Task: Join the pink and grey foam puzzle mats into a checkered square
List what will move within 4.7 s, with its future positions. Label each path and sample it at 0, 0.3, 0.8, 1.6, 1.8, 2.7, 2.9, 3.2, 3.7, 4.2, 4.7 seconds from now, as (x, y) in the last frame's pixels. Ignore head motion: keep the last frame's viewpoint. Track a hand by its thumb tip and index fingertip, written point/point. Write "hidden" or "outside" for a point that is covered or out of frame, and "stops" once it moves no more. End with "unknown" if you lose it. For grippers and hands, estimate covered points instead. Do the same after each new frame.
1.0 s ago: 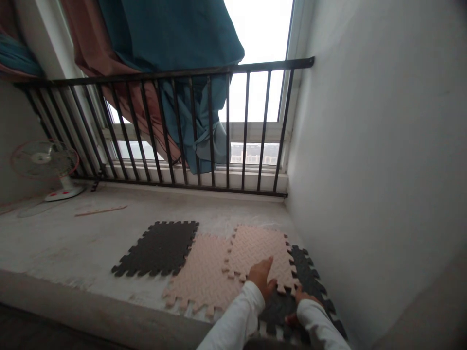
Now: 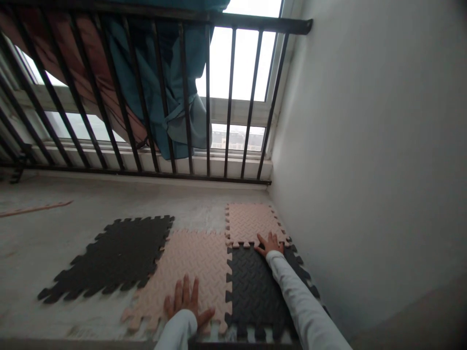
dark grey foam puzzle mat: (115, 255) (115, 255) (115, 255) (115, 255) (115, 255) (115, 255) (115, 255) (115, 255) (121, 252) (173, 214) (205, 213)
left hand: (209, 309)/(196, 281) (207, 311)/(195, 282) (206, 311)/(195, 282) (207, 311)/(195, 282) (206, 311)/(195, 283) (208, 313)/(196, 281) (208, 313)/(197, 281) (209, 316)/(197, 281) (149, 277)/(161, 267) (197, 227)/(203, 219) (229, 227)/(232, 224)
right hand: (255, 247)/(259, 235) (256, 238)/(261, 228) (253, 234)/(260, 225) (264, 239)/(279, 233) (263, 238)/(273, 232) (236, 241)/(242, 232) (229, 242)/(237, 232) (232, 245)/(239, 232) (242, 240)/(245, 232) stops

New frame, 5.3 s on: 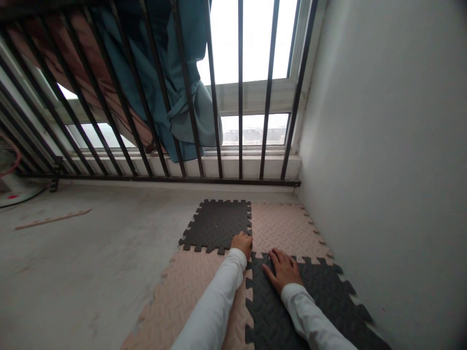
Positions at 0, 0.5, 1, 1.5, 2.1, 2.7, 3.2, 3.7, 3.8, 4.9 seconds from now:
left hand: (248, 246)/(251, 243) (251, 259)/(251, 245) (224, 247)/(212, 236) (222, 256)/(215, 241) (235, 271)/(231, 253) stops
right hand: (264, 264)/(268, 251) (264, 263)/(268, 252) (265, 264)/(269, 252) (265, 264)/(269, 252) (257, 250)/(261, 240) (239, 210)/(249, 203) (238, 212)/(247, 204) (238, 211)/(247, 204) (238, 211)/(248, 203) (234, 242)/(243, 229)

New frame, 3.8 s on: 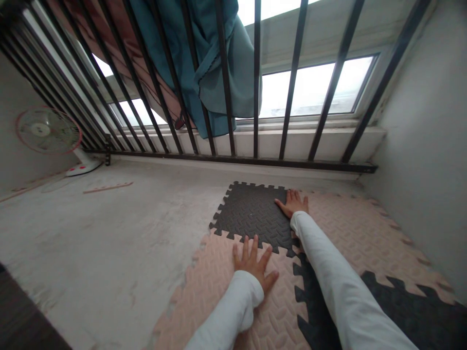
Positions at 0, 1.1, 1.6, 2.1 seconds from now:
left hand: (280, 272)/(271, 248) (277, 271)/(271, 248) (282, 286)/(284, 261) unknown
right hand: (277, 198)/(290, 191) (276, 236)/(285, 221) unknown

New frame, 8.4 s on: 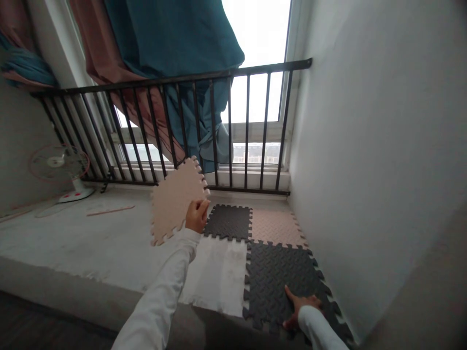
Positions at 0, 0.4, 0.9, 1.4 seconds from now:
pink foam puzzle mat: (178, 200) (222, 222) (226, 219) (228, 220)
left hand: (207, 206)/(211, 202) (231, 247)/(236, 246) (241, 239)/(244, 238) (245, 240)/(247, 241)
right hand: (287, 332)/(282, 287) (283, 337)/(286, 289) (287, 343)/(288, 290) (287, 339)/(289, 289)

